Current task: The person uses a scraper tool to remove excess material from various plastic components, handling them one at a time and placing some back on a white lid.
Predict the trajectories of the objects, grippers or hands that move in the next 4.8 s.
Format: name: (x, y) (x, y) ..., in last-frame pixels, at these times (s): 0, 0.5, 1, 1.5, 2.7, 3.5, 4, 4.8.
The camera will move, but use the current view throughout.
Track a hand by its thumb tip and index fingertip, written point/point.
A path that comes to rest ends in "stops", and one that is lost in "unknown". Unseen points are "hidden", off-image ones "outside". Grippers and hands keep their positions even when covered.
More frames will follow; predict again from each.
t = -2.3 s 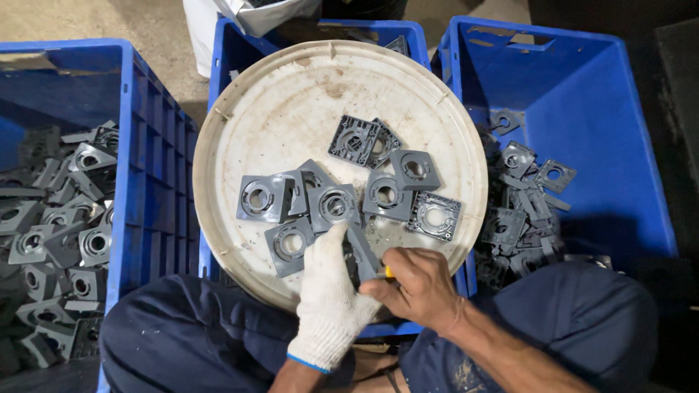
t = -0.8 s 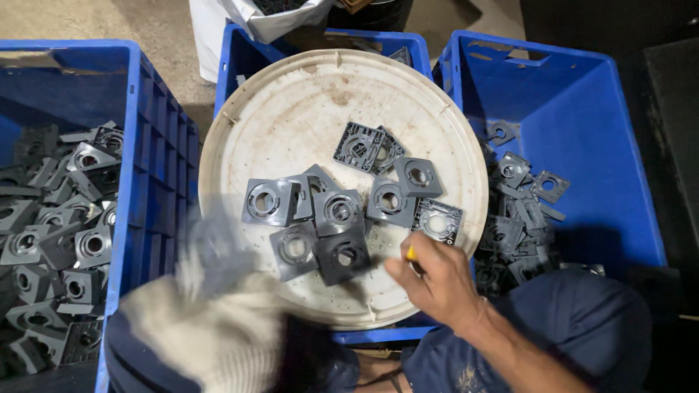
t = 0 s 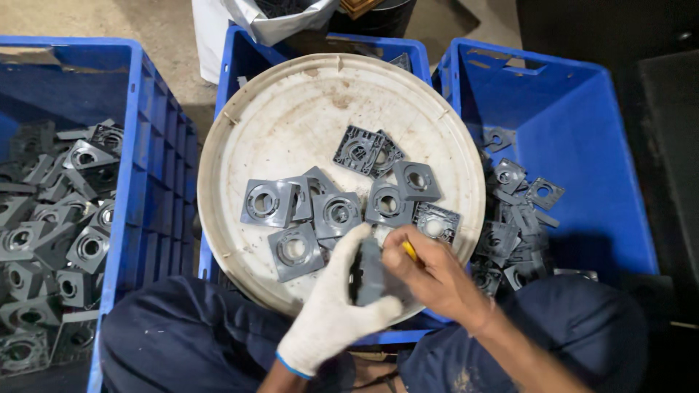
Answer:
yellow-handled scraper knife: (410, 251) (397, 262) (391, 263) (400, 260) (417, 281) (387, 283) (406, 254) (386, 285)
gray square plastic plate with hole: (368, 273) (381, 272) (380, 270) (371, 265) (376, 264) (311, 277) (370, 281) (365, 264)
left hand: (395, 308)/(364, 227) (397, 303)/(382, 235) (394, 296)/(375, 234) (390, 288)/(367, 227) (398, 305)/(371, 223) (354, 253)/(317, 208) (405, 332)/(387, 244) (401, 316)/(370, 223)
right hand: (389, 258)/(394, 254) (374, 306)/(400, 259) (372, 296)/(400, 264) (377, 287)/(404, 262) (386, 297)/(399, 291) (379, 307)/(377, 255) (415, 256)/(408, 252) (397, 291)/(392, 280)

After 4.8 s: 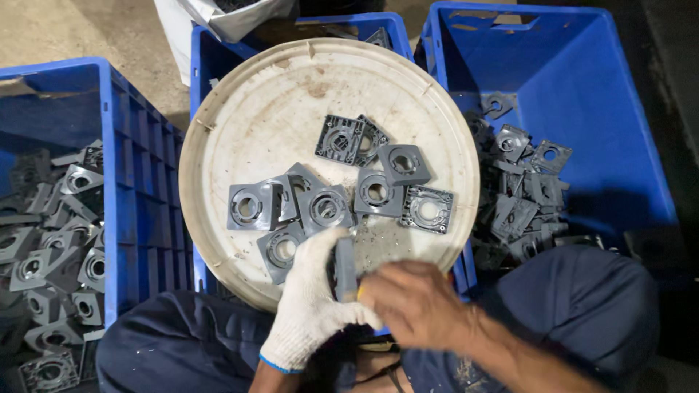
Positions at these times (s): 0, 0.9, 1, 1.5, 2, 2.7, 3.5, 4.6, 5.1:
yellow-handled scraper knife: (362, 293) (397, 279) (400, 278) (386, 251) (376, 287) (400, 265) (381, 288) (370, 282) (370, 267)
gray square plastic plate with hole: (345, 270) (358, 281) (362, 282) (341, 272) (339, 282) hidden hidden hidden hidden
gray square plastic plate with hole: (284, 251) (284, 251) (284, 251) (284, 251) (284, 251) (292, 254) (346, 273) (350, 270) (356, 275)
left hand: (382, 322)/(339, 229) (386, 343)/(356, 241) (392, 343)/(355, 236) (321, 257)/(327, 236) (322, 266)/(326, 248) (319, 275)/(285, 219) (371, 324)/(340, 230) (362, 288)/(339, 235) (369, 299)/(346, 240)
right hand: (374, 297)/(368, 286) (381, 299)/(379, 294) (374, 295)/(379, 290) (387, 263)/(386, 249) (357, 321)/(386, 282) (378, 268)/(393, 263) (351, 299)/(353, 286) (346, 301)/(380, 280) (346, 307)/(377, 265)

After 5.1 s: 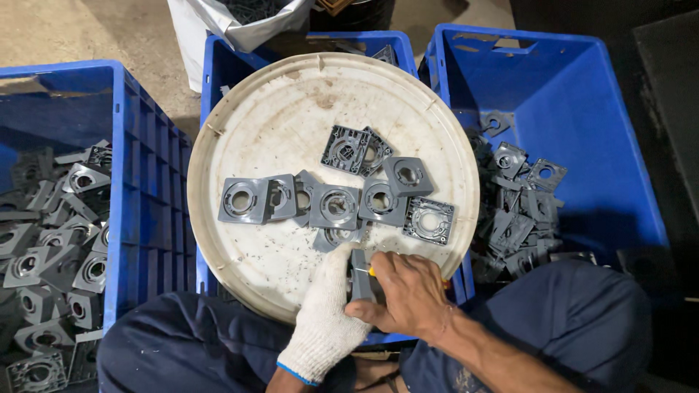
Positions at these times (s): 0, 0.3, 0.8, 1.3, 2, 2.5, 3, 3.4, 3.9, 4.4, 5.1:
yellow-handled scraper knife: (371, 272) (374, 274) (404, 278) (410, 273) (368, 293) (390, 259) (363, 324) (403, 278) (383, 266) (382, 296) (404, 261)
gray square plastic plate with hole: (359, 278) (361, 279) (365, 259) (338, 278) (349, 281) (354, 282) (350, 290) (353, 283) (347, 278) (338, 278) (150, 236)
gray square plastic plate with hole: (242, 201) (242, 201) (242, 201) (242, 201) (242, 201) (242, 201) (242, 201) (242, 201) (242, 201) (242, 201) (273, 195)
left hand: (369, 304)/(349, 244) (369, 298)/(347, 242) (373, 315)/(338, 229) (344, 293)/(337, 226) (386, 338)/(351, 239) (386, 349)/(364, 245) (383, 358)/(359, 248) (380, 321)/(345, 230) (327, 258)/(332, 244) (312, 260)/(321, 245) (284, 210)/(256, 170)
right hand: (347, 310)/(379, 270) (351, 300)/(384, 284) (374, 285)/(379, 282) (396, 294)/(393, 259) (385, 299)/(372, 284) (395, 266)/(388, 260) (373, 327)/(368, 314) (378, 280)/(376, 289) (373, 287)/(380, 255) (364, 313)/(393, 291) (392, 268)/(403, 266)

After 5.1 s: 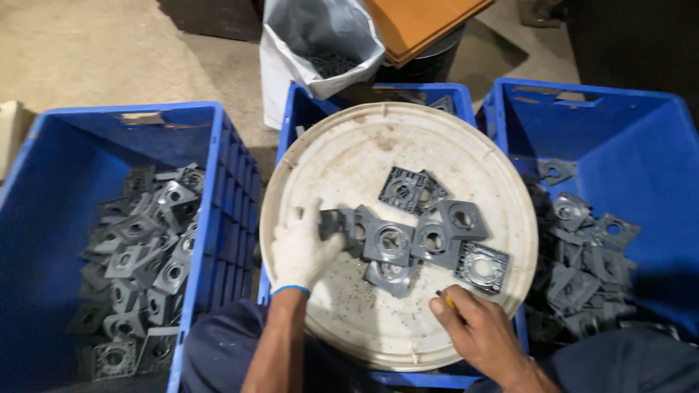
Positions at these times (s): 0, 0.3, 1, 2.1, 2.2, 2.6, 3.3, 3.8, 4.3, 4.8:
yellow-handled scraper knife: (448, 300) (442, 290) (444, 291) (426, 333) (435, 302) (418, 349) (446, 305) (430, 310) stops
gray square plastic plate with hole: (227, 251) (157, 225) stops
gray square plastic plate with hole: (331, 225) (357, 280) (390, 301) (401, 313) (402, 315) (404, 318) (407, 308) (418, 318) stops
left hand: (336, 239)/(315, 201) (293, 258)/(363, 246) (416, 331)/(404, 268) (429, 375)/(411, 278) (428, 383)/(413, 282) (428, 392)/(411, 282) (433, 341)/(404, 270) (432, 353)/(413, 280) (431, 350)/(409, 286) (429, 345)/(406, 280)
right hand: (434, 305)/(446, 305) (453, 290)/(444, 289) (452, 293)/(442, 294) (432, 338)/(426, 328) (439, 309)/(435, 304) (424, 351)/(420, 343) (436, 307)/(431, 297) (405, 353)/(436, 306) (408, 351)/(438, 319) (413, 347)/(439, 317)

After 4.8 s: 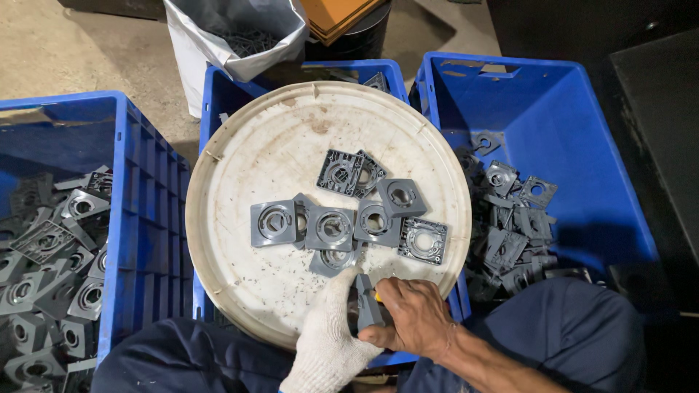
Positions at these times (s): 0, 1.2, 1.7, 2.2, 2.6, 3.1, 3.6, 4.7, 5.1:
yellow-handled scraper knife: (378, 296) (377, 296) (376, 300) (380, 299) (376, 297) (381, 306) (396, 265) (439, 219) (455, 240)
gray square plastic plate with hole: (366, 303) (366, 304) (364, 306) (358, 303) (365, 305) (353, 294) (369, 308) hidden hidden
gray square plastic plate with hole: (423, 241) (423, 241) (423, 241) (423, 241) (423, 241) (423, 241) (423, 241) (421, 241) (424, 256)
left hand: (378, 330)/(351, 268) (375, 342)/(354, 272) (379, 339)/(356, 271) (373, 341)/(348, 267) (375, 342)/(353, 273) (381, 322)/(338, 248) (354, 289)/(359, 266) (205, 270)/(230, 246) (356, 292)/(333, 248)
right hand: (362, 335)/(387, 299) (357, 335)/(383, 294) (359, 336)/(385, 302) (364, 328)/(387, 301) (357, 332)/(381, 292) (357, 325)/(384, 313) (381, 276)/(386, 257) (429, 231)/(438, 214) (425, 254)/(428, 246)

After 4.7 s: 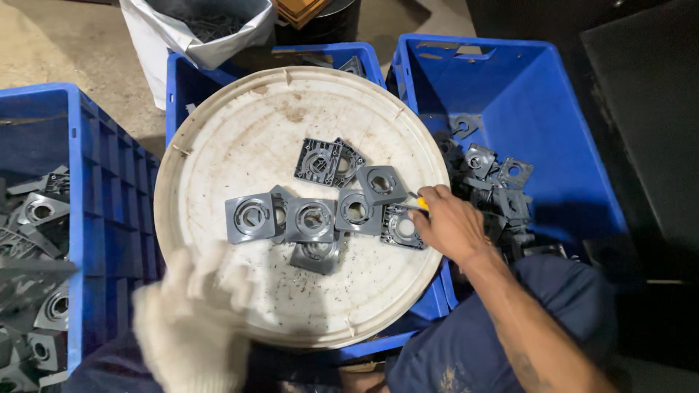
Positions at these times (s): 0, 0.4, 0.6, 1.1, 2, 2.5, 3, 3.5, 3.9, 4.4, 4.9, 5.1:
yellow-handled scraper knife: (422, 203) (438, 224) (415, 257) (357, 269) (356, 265) (363, 274) (350, 322) (380, 275) (366, 268) (355, 279) (358, 289) (358, 278)
gray square plastic plate with hole: (404, 227) (408, 242) (371, 280) (325, 286) (334, 296) (331, 294) (326, 293) (352, 290) (334, 289) (346, 286) (337, 279) (344, 286)
left hand: (176, 270)/(204, 243) (340, 283)/(315, 239) (371, 324)/(331, 238) (356, 317)/(317, 237) (374, 344)/(334, 253) (363, 349)/(335, 256) (365, 350)/(331, 250) (372, 328)/(322, 249) (369, 320)/(332, 245) (360, 322)/(333, 253) (352, 303)/(320, 247) (363, 315)/(332, 251)
right hand: (411, 216)/(420, 198) (408, 239)/(411, 231) (388, 266)/(383, 256) (344, 307)/(353, 256) (366, 267)/(358, 263) (372, 277)/(366, 275) (353, 323)/(348, 319) (354, 285)/(362, 299) (364, 278)/(360, 260) (334, 321)/(366, 276) (338, 307)/(366, 287) (337, 319)/(364, 274)

